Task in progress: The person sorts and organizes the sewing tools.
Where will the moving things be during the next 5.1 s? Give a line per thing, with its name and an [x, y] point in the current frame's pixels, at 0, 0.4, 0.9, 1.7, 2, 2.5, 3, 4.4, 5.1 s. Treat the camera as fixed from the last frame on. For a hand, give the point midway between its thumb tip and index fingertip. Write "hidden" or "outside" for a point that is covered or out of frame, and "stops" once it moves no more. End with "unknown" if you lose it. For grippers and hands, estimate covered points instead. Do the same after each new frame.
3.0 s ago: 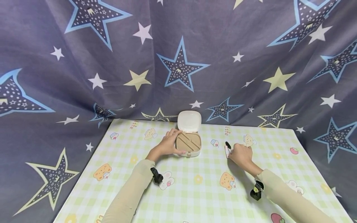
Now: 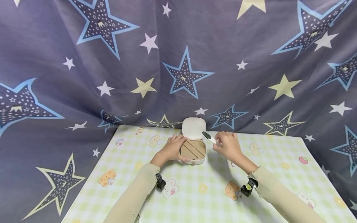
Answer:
white seam ripper with black cap: [212, 139] [209, 144] [206, 149] [202, 154] [200, 153] [198, 152] [196, 150] [192, 147] [191, 146]
right hand: [211, 142] [208, 147] [205, 151] [201, 155] [202, 154] [199, 154] [197, 152] [191, 149] [190, 147]

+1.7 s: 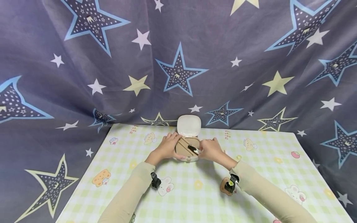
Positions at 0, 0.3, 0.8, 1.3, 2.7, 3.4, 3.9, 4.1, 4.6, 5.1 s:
white seam ripper with black cap: [197, 152] [195, 150] [193, 149] [191, 148] [187, 145] stops
right hand: [197, 153] [197, 152] [194, 152] [192, 150] [186, 147] [185, 144] stops

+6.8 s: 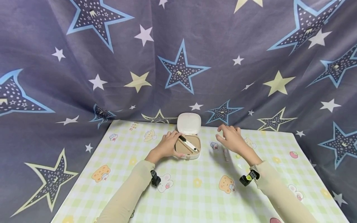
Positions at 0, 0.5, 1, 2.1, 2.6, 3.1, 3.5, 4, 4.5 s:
small pink needle threader: [225, 154] [225, 154] hidden [223, 152] [221, 152] [220, 152] [219, 151] [218, 149] [213, 141]
right hand: [212, 133] [217, 142] [221, 149] [220, 153] [220, 155] [219, 155] [219, 153] [217, 150] [212, 143]

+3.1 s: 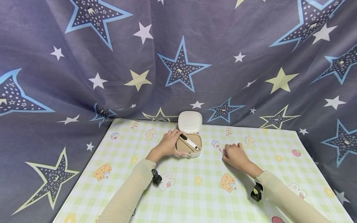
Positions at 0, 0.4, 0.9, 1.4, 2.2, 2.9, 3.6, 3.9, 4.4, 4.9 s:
small pink needle threader: [221, 151] [220, 150] [219, 147] [214, 140] [198, 131] [193, 131] [191, 135] stops
right hand: [221, 153] [220, 152] [218, 149] [213, 142] [198, 132] [192, 133] [189, 135] stops

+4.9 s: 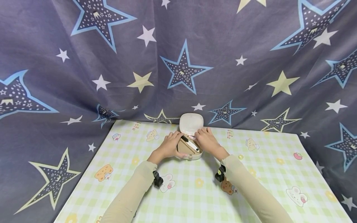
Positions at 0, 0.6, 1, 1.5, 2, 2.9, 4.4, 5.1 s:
right hand: [191, 139] [192, 139] [192, 139] [191, 139] [193, 139] [218, 151] [233, 164] [227, 162]

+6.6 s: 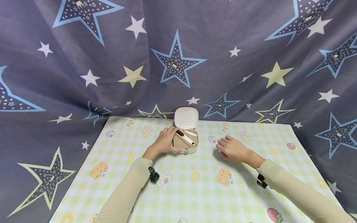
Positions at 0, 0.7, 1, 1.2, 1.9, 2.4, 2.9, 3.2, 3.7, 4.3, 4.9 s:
thin sewing needle: [219, 151] [215, 142] [211, 138] [208, 136] [191, 134] hidden hidden hidden hidden hidden hidden
right hand: [215, 149] [209, 139] [205, 135] [201, 133] [185, 132] [178, 134] [175, 138] [174, 139] stops

